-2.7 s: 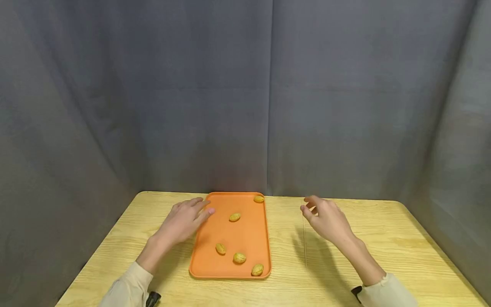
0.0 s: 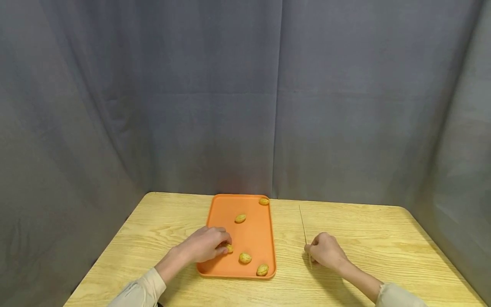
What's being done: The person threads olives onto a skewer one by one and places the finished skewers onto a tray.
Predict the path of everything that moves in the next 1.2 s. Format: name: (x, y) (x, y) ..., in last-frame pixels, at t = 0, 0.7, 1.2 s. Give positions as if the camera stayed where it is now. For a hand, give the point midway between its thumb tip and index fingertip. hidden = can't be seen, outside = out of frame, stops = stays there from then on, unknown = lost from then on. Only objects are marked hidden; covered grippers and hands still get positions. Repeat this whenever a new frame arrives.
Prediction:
thin wooden skewer: (305, 235) (300, 232) (288, 219)
yellow-green olive: (229, 249) (230, 234) (234, 215)
left hand: (232, 243) (233, 229) (237, 208)
right hand: (306, 248) (301, 247) (292, 238)

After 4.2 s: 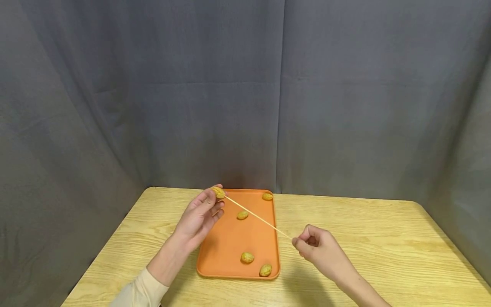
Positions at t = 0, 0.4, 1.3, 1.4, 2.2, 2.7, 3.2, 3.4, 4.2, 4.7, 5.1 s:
thin wooden skewer: (262, 220) (262, 221) (259, 221) (259, 222) (260, 222) (260, 223) (260, 226) (259, 227) (256, 231) stops
yellow-green olive: (219, 193) (218, 193) (217, 193) (218, 195) (219, 196) (220, 197) (221, 198) (222, 200) (223, 203) stops
left hand: (221, 187) (220, 187) (220, 188) (221, 189) (222, 190) (223, 193) (222, 197) (222, 199) (225, 200) stops
right hand: (294, 239) (293, 240) (291, 241) (291, 242) (291, 242) (291, 243) (290, 246) (289, 248) (283, 253) (281, 256) (280, 257)

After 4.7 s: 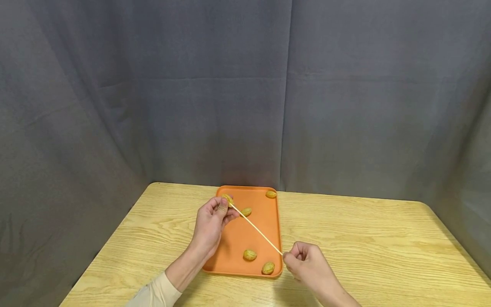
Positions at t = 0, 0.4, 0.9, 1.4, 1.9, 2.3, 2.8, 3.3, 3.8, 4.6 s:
thin wooden skewer: (259, 231) (259, 232) (259, 234) (254, 224) (255, 224) (252, 225) (253, 227) (252, 232) (249, 232) (248, 233)
yellow-green olive: (228, 200) (229, 201) (230, 203) (223, 188) (225, 188) (224, 192) (227, 194) (227, 196) (225, 196) (222, 198)
left hand: (231, 199) (232, 198) (234, 199) (230, 187) (229, 185) (229, 190) (233, 194) stops
right hand: (285, 254) (284, 255) (284, 257) (280, 249) (280, 249) (275, 250) (274, 252) (275, 257) (272, 258) (268, 260)

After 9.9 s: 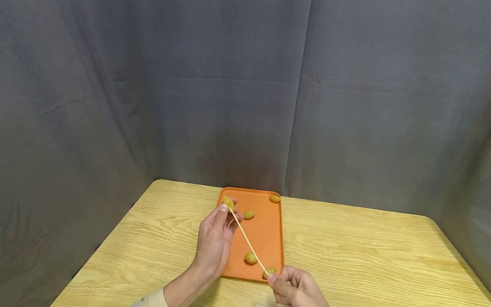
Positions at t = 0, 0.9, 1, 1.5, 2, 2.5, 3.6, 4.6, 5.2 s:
thin wooden skewer: (251, 244) (248, 246) (249, 245) (248, 245) (247, 246) (247, 247) (252, 238) (253, 235) (255, 235)
yellow-green olive: (229, 204) (226, 206) (226, 205) (225, 208) (226, 209) (226, 210) (236, 214) (251, 230) (259, 241)
left hand: (235, 201) (232, 202) (232, 202) (232, 203) (232, 204) (232, 206) (241, 210) (256, 223) (264, 236)
right hand: (272, 275) (269, 276) (270, 276) (269, 276) (268, 276) (266, 280) (276, 270) (272, 266) (274, 265)

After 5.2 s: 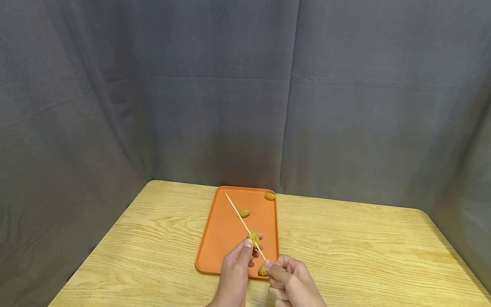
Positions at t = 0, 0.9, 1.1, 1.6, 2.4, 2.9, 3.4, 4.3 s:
thin wooden skewer: (249, 232) (251, 231) (253, 226) (251, 224) (250, 226) (258, 222) (268, 216) (273, 214)
yellow-green olive: (254, 239) (263, 249) (261, 243) (255, 236) (262, 247) (269, 244) (281, 237) (287, 235)
left hand: (259, 233) (265, 241) (263, 235) (259, 229) (266, 239) (269, 237) (259, 222) (254, 252)
right hand: (268, 262) (269, 258) (272, 255) (268, 259) (267, 256) (273, 251) (286, 247) (293, 245)

